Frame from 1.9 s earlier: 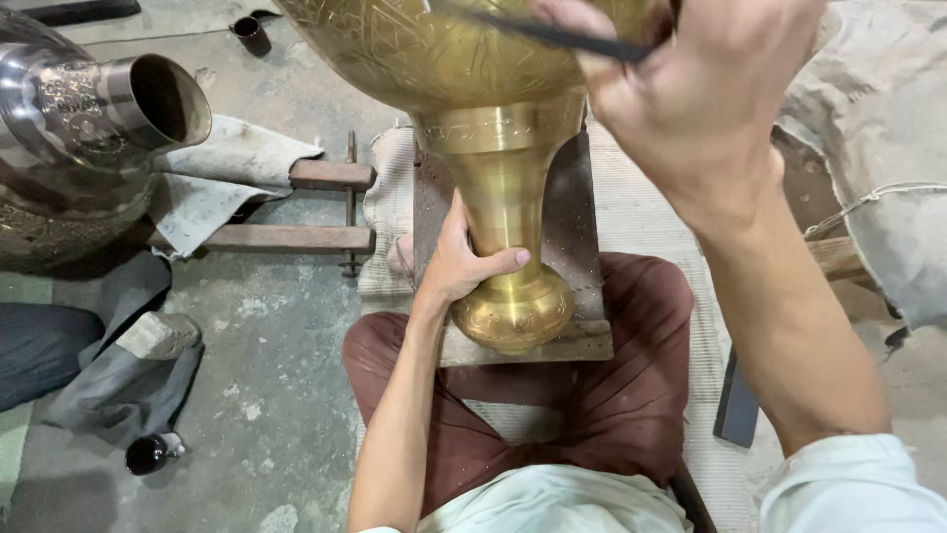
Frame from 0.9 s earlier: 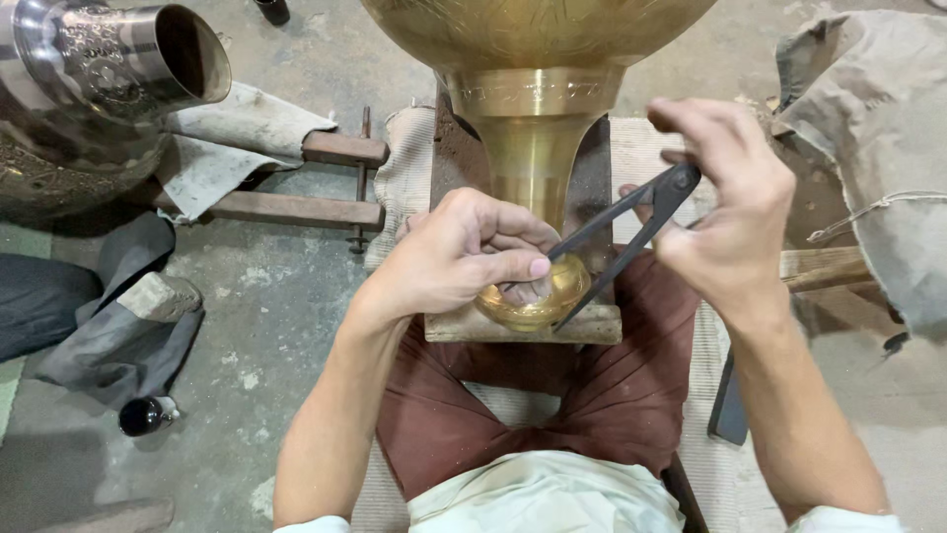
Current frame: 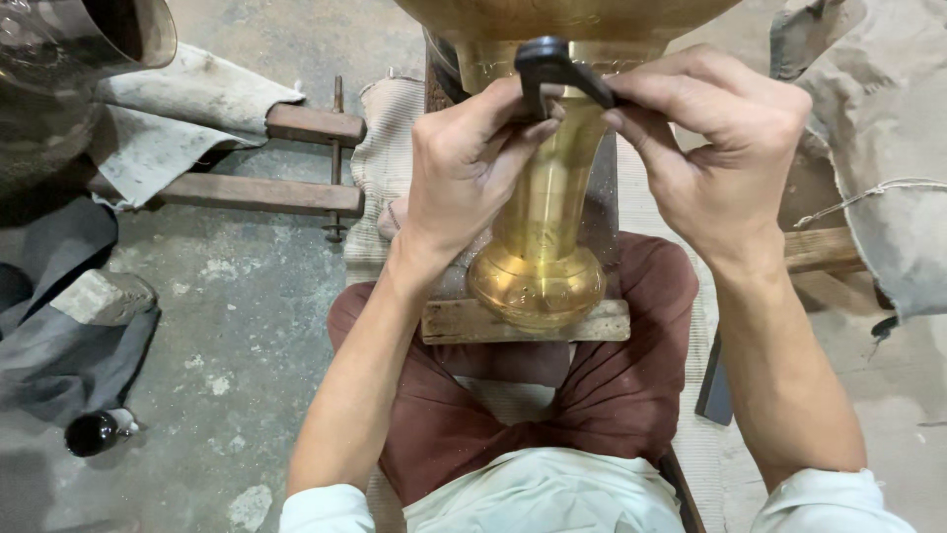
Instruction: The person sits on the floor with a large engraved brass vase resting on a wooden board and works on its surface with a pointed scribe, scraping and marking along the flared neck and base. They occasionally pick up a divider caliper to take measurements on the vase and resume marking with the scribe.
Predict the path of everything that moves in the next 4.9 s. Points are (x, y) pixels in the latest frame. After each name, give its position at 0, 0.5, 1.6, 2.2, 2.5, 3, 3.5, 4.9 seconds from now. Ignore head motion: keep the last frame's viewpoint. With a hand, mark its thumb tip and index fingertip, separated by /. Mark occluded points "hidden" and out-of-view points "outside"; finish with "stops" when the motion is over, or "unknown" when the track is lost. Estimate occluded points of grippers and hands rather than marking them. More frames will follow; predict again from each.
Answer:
black metal divider caliper: (555, 71) (575, 70) (701, 129) (663, 137) (667, 142) (674, 157) (669, 156) (476, 208)
left hand: (546, 122)/(553, 76) (554, 124)/(554, 69) (604, 140)/(633, 106) (610, 138)/(646, 101) (603, 143)/(636, 109) (606, 146)/(640, 118) (599, 159)/(641, 124) (539, 200)/(525, 187)
right hand: (611, 108)/(615, 85) (623, 118)/(630, 95) (662, 132)/(663, 119) (650, 135)/(661, 127) (656, 131)/(663, 116) (638, 140)/(652, 120) (642, 141)/(656, 126) unknown

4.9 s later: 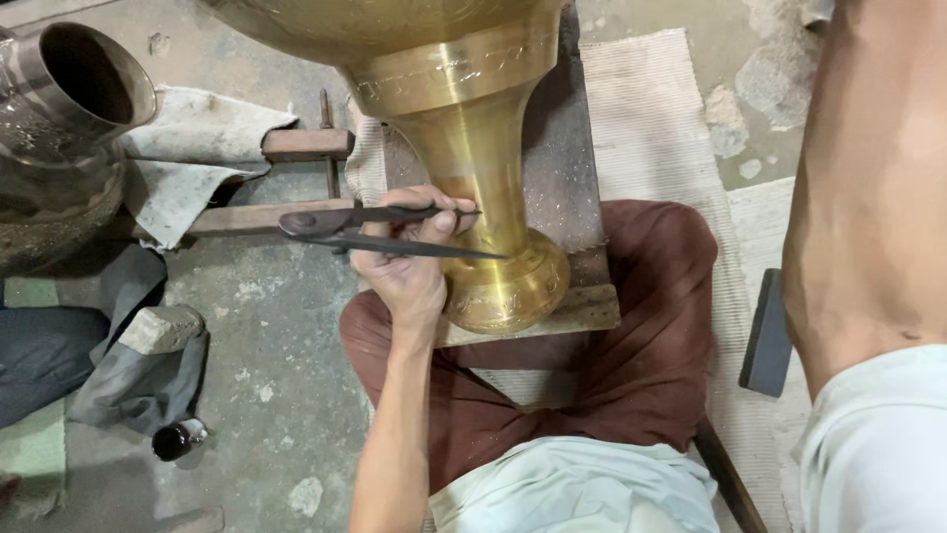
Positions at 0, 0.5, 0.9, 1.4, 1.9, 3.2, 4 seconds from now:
black metal divider caliper: (377, 231) (337, 168) (388, 132) (466, 112) (483, 118) (612, 130) (613, 138)
left hand: (445, 210)/(427, 200) (401, 189)/(382, 168) (435, 161)/(424, 146) (467, 127)/(451, 102) (461, 129)/(453, 100) (518, 145)/(544, 98) (507, 152)/(540, 107)

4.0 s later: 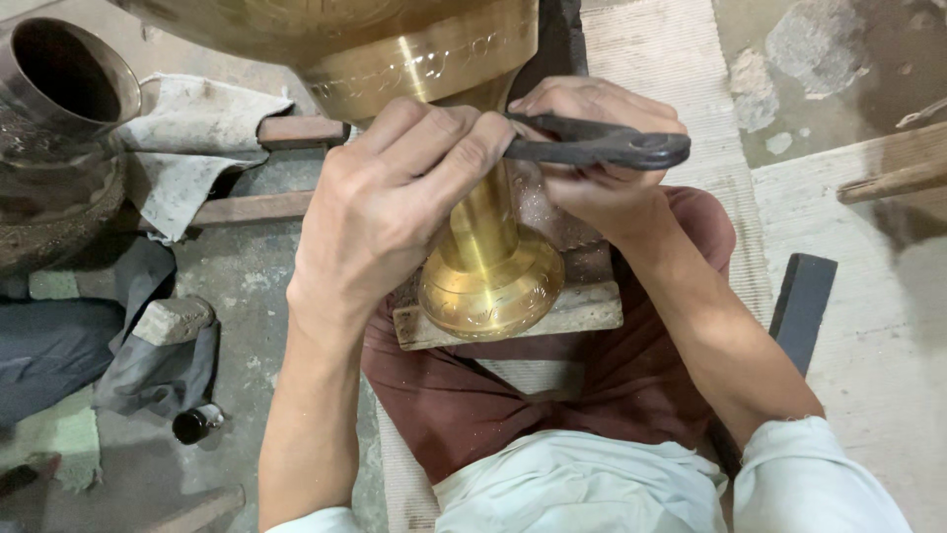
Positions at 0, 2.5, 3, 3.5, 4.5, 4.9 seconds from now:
black metal divider caliper: (592, 142) (324, 192) (306, 184) (333, 154) (280, 180) (281, 189)
large engraved brass vase: (422, 71) hidden (441, 61) (446, 67) (432, 79) (432, 79)
left hand: (470, 163)/(500, 115) (371, 187)/(361, 179) (364, 192)/(351, 182) (366, 161)/(346, 148) (377, 180)/(346, 174) (349, 187)/(322, 188)

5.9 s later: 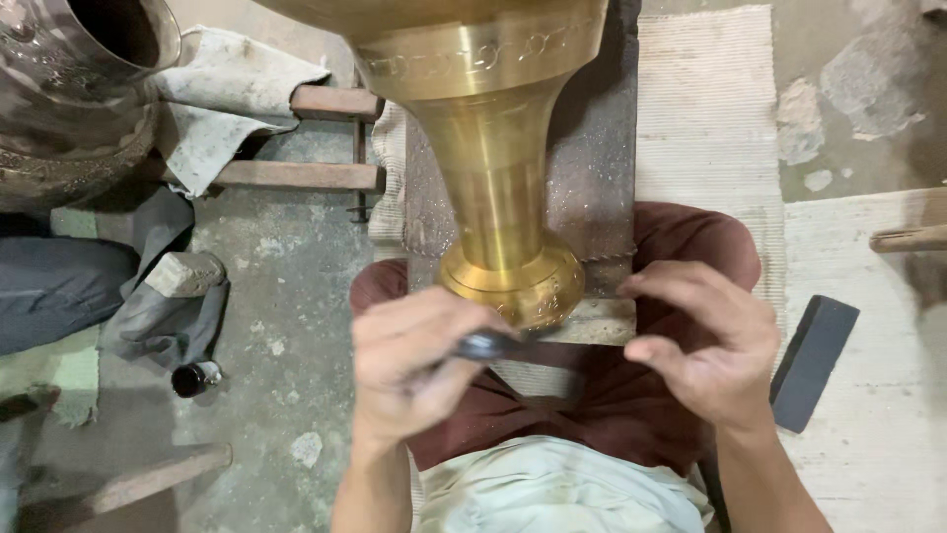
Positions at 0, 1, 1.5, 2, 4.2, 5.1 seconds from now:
black metal divider caliper: (500, 346) (550, 443) (546, 440) (563, 426) hidden hidden
large engraved brass vase: (481, 71) (481, 71) (481, 71) (481, 71) (467, 41) (484, 37)
left hand: (490, 339)/(492, 321) (537, 472)/(532, 464) (534, 471)/(541, 456) (550, 467)/(530, 451) (481, 203)/(532, 136) (472, 160)/(497, 92)
right hand: (632, 340)/(640, 289) (531, 456)/(538, 468) (530, 452)/(537, 467) (629, 448)/(542, 412) unknown

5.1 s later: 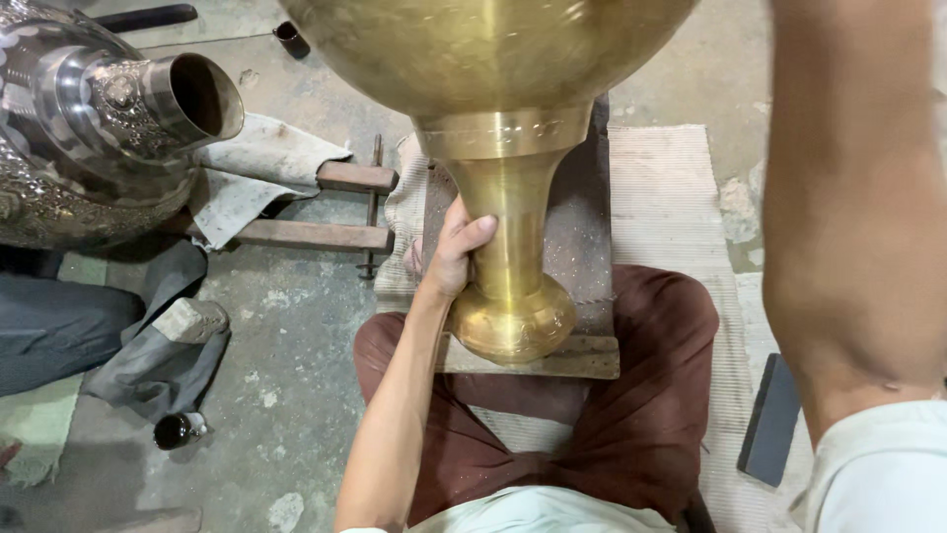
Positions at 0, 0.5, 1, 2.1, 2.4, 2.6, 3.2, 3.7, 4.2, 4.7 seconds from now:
black metal divider caliper: hidden hidden hidden (641, 222) (654, 226) (650, 229) (636, 218) (596, 208) (556, 227) (526, 225)
left hand: (491, 215)/(508, 171) (535, 235)/(483, 169) (535, 234)/(464, 168) (526, 241)/(553, 205) (526, 239)/(512, 192) (531, 246)/(542, 223) (519, 248)/(540, 219) (537, 239)/(550, 211) (534, 241)/(555, 192) (527, 224)/(541, 176)

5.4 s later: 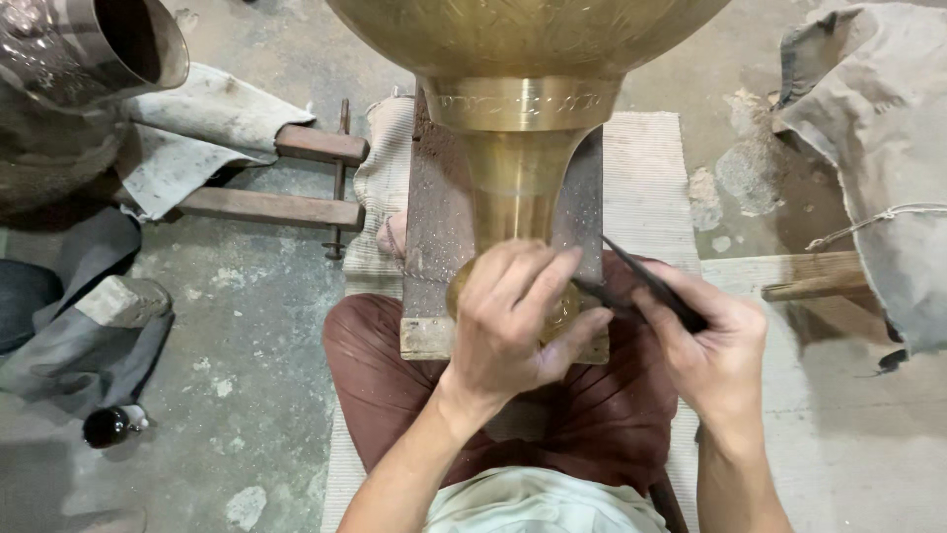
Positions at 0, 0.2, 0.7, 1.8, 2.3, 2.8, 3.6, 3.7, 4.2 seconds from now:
black metal divider caliper: (639, 290) (650, 328) (669, 339) (660, 199) (649, 201) (649, 202) (605, 204) (594, 200) (555, 206)
left hand: (600, 309)/(573, 264) (619, 332)/(592, 323) (656, 356)/(623, 351) (562, 209)/(581, 174) (554, 215)/(575, 178) (557, 212)/(577, 170) (571, 238)/(587, 158) (557, 229)/(580, 159) (540, 215)/(561, 153)
right hand: (637, 290)/(643, 262) (643, 323)/(656, 299) (660, 312)/(671, 303) (630, 215)/(679, 164) (623, 218)/(669, 164) (627, 215)/(668, 161) (602, 248)/(594, 187) (579, 247)/(576, 187) (542, 249)/(524, 189)

